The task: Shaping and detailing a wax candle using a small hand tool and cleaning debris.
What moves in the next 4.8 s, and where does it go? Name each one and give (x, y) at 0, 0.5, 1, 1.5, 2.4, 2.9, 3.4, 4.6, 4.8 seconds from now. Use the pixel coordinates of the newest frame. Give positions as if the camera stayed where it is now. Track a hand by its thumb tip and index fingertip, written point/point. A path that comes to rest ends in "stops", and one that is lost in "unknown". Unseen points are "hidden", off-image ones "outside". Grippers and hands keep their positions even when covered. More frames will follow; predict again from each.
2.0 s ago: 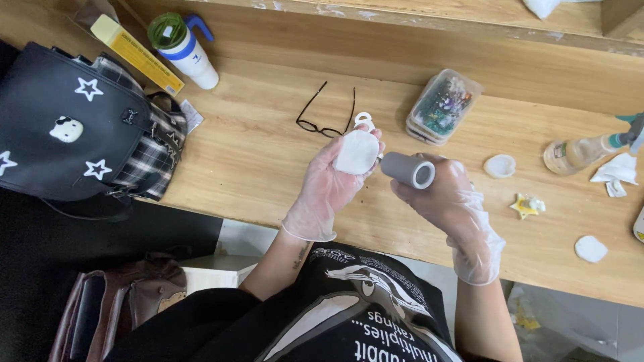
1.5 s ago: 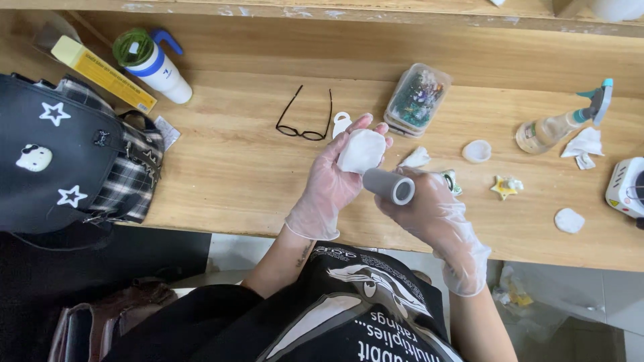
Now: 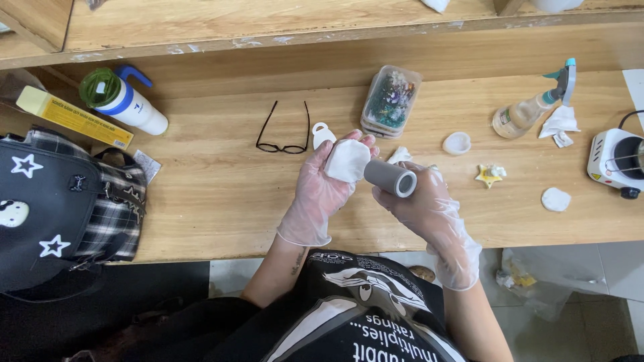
white shell-shaped wax piece: (347, 161) (345, 161) (345, 164) (343, 161) (309, 154) (274, 152) (282, 150) (281, 154) (287, 153)
grey handheld fan: (390, 179) (401, 180) (396, 183) (393, 181) outside outside outside stops
left hand: (326, 140)/(358, 135) (325, 141)/(356, 136) (324, 142)/(354, 137) (323, 139)/(353, 135) (284, 135)/(311, 127) (246, 138)/(273, 126) (256, 136)/(282, 123) (255, 140)/(281, 128) (260, 138)/(287, 126)
right hand: (376, 189)/(388, 178) (379, 193)/(390, 180) (377, 197)/(386, 186) (374, 194)/(380, 183) (244, 27)/outside outside outside outside outside

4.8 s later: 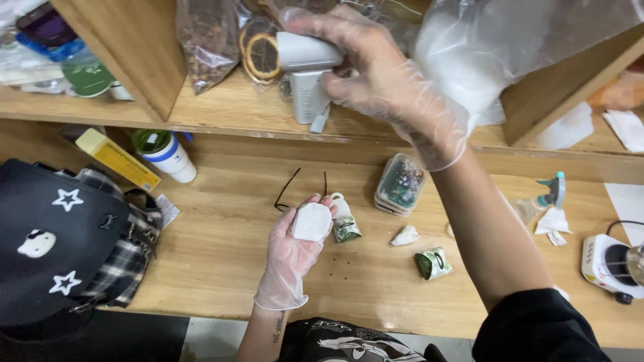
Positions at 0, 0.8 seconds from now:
grey handheld fan: (310, 70) (331, 63)
right hand: (328, 80)/(295, 29) (350, 84)/(386, 19)

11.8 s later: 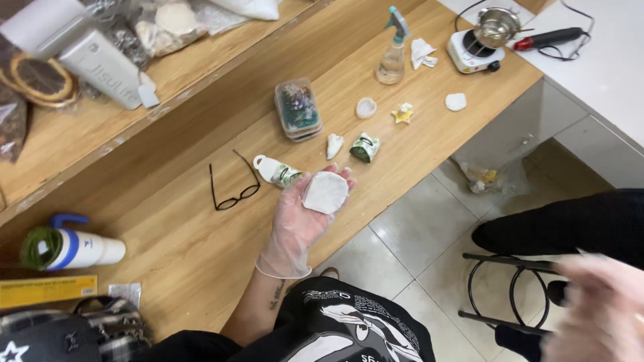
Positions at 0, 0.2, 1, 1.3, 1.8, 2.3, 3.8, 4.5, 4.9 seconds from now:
white shell-shaped wax piece: (325, 192) (277, 205) (245, 207) (308, 162) (381, 105) (389, 113) outside outside outside
wooden-handled needle tool: hidden (407, 208) (334, 167) (409, 154) (436, 176) (438, 192) outside outside outside
left hand: (305, 174)/(333, 168) (253, 190)/(280, 180) (220, 197)/(251, 185) (282, 150)/(309, 137) (352, 97)/(379, 79) (361, 98)/(392, 85) outside outside outside
right hand: (488, 273)/(478, 272) (388, 220)/(388, 227) (330, 179)/(333, 184) (379, 155)/(380, 154) (401, 153)/(408, 153) (406, 164)/(413, 162) outside outside outside

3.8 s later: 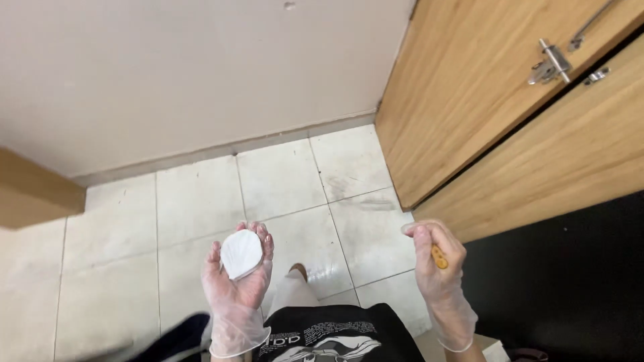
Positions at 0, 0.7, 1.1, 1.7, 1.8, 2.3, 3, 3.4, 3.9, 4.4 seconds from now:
white shell-shaped wax piece: (241, 253) (313, 160) (350, 160) (366, 164) (364, 162) (352, 153) (356, 154) (350, 149) (347, 147) (352, 143)
wooden-handled needle tool: (438, 255) (504, 269) (525, 270) (488, 219) (491, 193) (518, 177) (542, 154) (526, 166) (519, 184) (490, 216)
metal sliding door bolt: (553, 62) (553, 62) (553, 62) (553, 62) (553, 62) (574, 116) (591, 89) (578, 100) (594, 98) (594, 98)
left hand: (215, 252)/(241, 231) (295, 139)/(320, 137) (333, 140)/(356, 138) (354, 144)/(377, 145) (353, 141)/(376, 144) (341, 133)/(363, 135) (346, 132)/(367, 136) (340, 128)/(360, 131) (338, 125)/(356, 130) (344, 121)/(365, 126)
right hand: (421, 233)/(410, 238) (496, 244)/(485, 250) (513, 243)/(505, 250) (481, 208)/(484, 204) (485, 184)/(483, 186) (508, 162)/(498, 171) (519, 144)/(515, 153) (506, 153)/(501, 160) (508, 171)/(501, 175) (480, 204)/(471, 206)

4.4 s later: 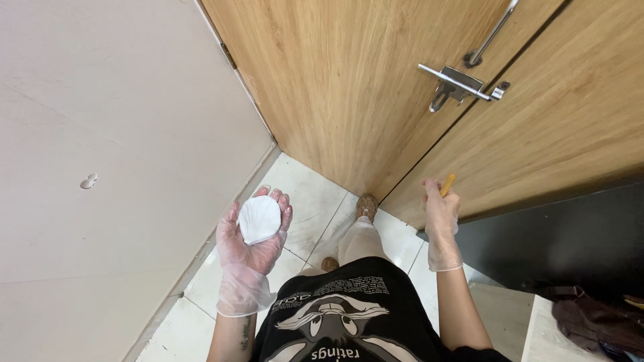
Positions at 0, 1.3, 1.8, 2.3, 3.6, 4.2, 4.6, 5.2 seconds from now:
white shell-shaped wax piece: (259, 219) (459, 313) outside outside outside hidden hidden hidden
wooden-handled needle tool: (446, 187) outside outside outside outside hidden hidden hidden
left hand: (236, 203)/(264, 191) (445, 273)/(493, 286) outside outside unknown
right hand: (431, 180)/(424, 184) outside outside outside outside unknown

